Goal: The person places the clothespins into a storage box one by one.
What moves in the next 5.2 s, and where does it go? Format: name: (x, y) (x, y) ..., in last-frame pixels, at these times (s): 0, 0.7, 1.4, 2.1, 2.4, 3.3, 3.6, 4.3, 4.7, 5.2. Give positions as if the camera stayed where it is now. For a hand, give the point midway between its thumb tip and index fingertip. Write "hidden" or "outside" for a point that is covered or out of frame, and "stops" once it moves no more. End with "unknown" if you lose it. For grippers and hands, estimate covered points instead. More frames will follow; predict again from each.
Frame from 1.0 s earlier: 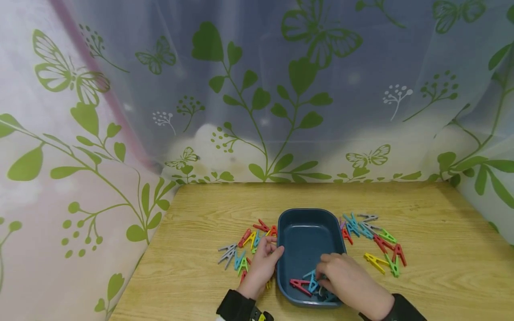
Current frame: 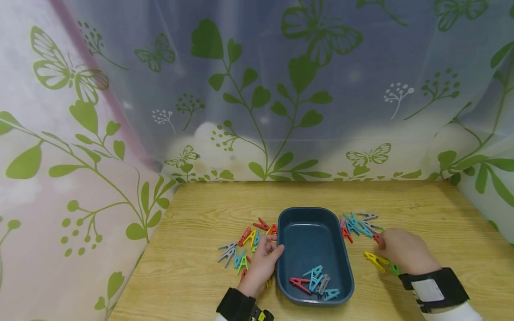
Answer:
yellow clothespin: (375, 260) (374, 258) (350, 239) (316, 273) (315, 281) stops
right hand: (373, 247) (375, 248) (352, 238) (318, 266) (317, 273) (316, 270) (329, 246) (378, 236) (382, 242) (384, 240)

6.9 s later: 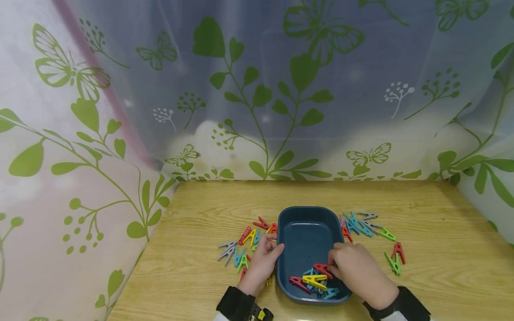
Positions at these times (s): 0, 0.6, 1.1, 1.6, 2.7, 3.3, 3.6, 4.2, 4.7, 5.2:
light blue clothespin: (351, 218) (351, 218) (351, 218) hidden hidden hidden (317, 236) (303, 285) (306, 288) (311, 293)
right hand: (326, 265) (325, 265) (326, 246) (340, 213) (342, 214) (331, 211) (317, 235) (303, 280) (309, 284) (311, 271)

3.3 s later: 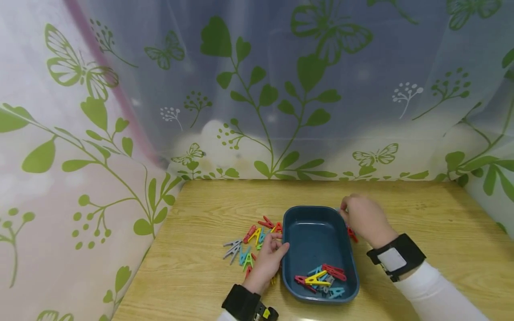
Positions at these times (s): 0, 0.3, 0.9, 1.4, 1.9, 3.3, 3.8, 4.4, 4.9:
light blue clothespin: hidden (323, 236) (308, 285) (311, 287) (316, 292) stops
purple clothespin: (349, 222) (349, 222) (349, 222) (349, 222) (349, 222) (348, 220) (348, 220) (348, 205) (328, 216)
right hand: (337, 211) (322, 235) (308, 280) (314, 283) (316, 271) (344, 219) (344, 219) (351, 205) (334, 216)

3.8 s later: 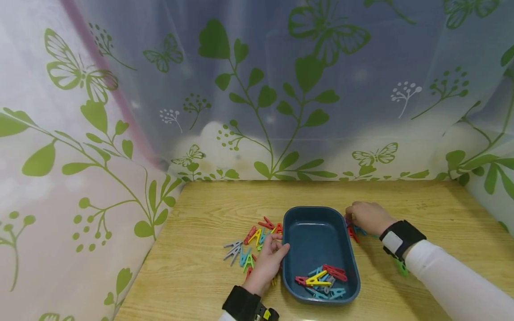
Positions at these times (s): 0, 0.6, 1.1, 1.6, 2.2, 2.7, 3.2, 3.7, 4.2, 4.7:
purple clothespin: (349, 220) (348, 205) (328, 216) (319, 255) (320, 260) (318, 259) (317, 262) (313, 256) stops
right hand: (345, 219) (351, 205) (334, 217) (321, 248) (322, 251) (322, 252) (325, 255) (335, 242) (353, 232) (356, 235)

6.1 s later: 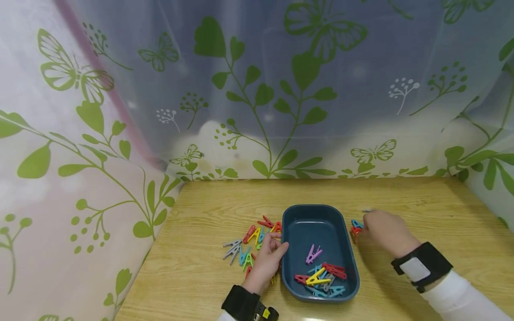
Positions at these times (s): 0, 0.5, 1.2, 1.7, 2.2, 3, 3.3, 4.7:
red clothespin: (356, 231) (346, 223) (310, 268) (309, 271) (300, 262) stops
right hand: (361, 229) (352, 224) (316, 259) (315, 262) (319, 257) (354, 223) (361, 226) (365, 227)

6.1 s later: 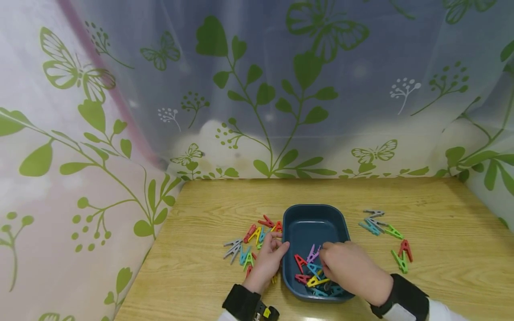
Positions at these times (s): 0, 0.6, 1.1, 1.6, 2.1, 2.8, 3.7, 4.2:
right hand: (321, 262) (318, 264) (318, 265) (326, 255) (342, 235) (360, 221) stops

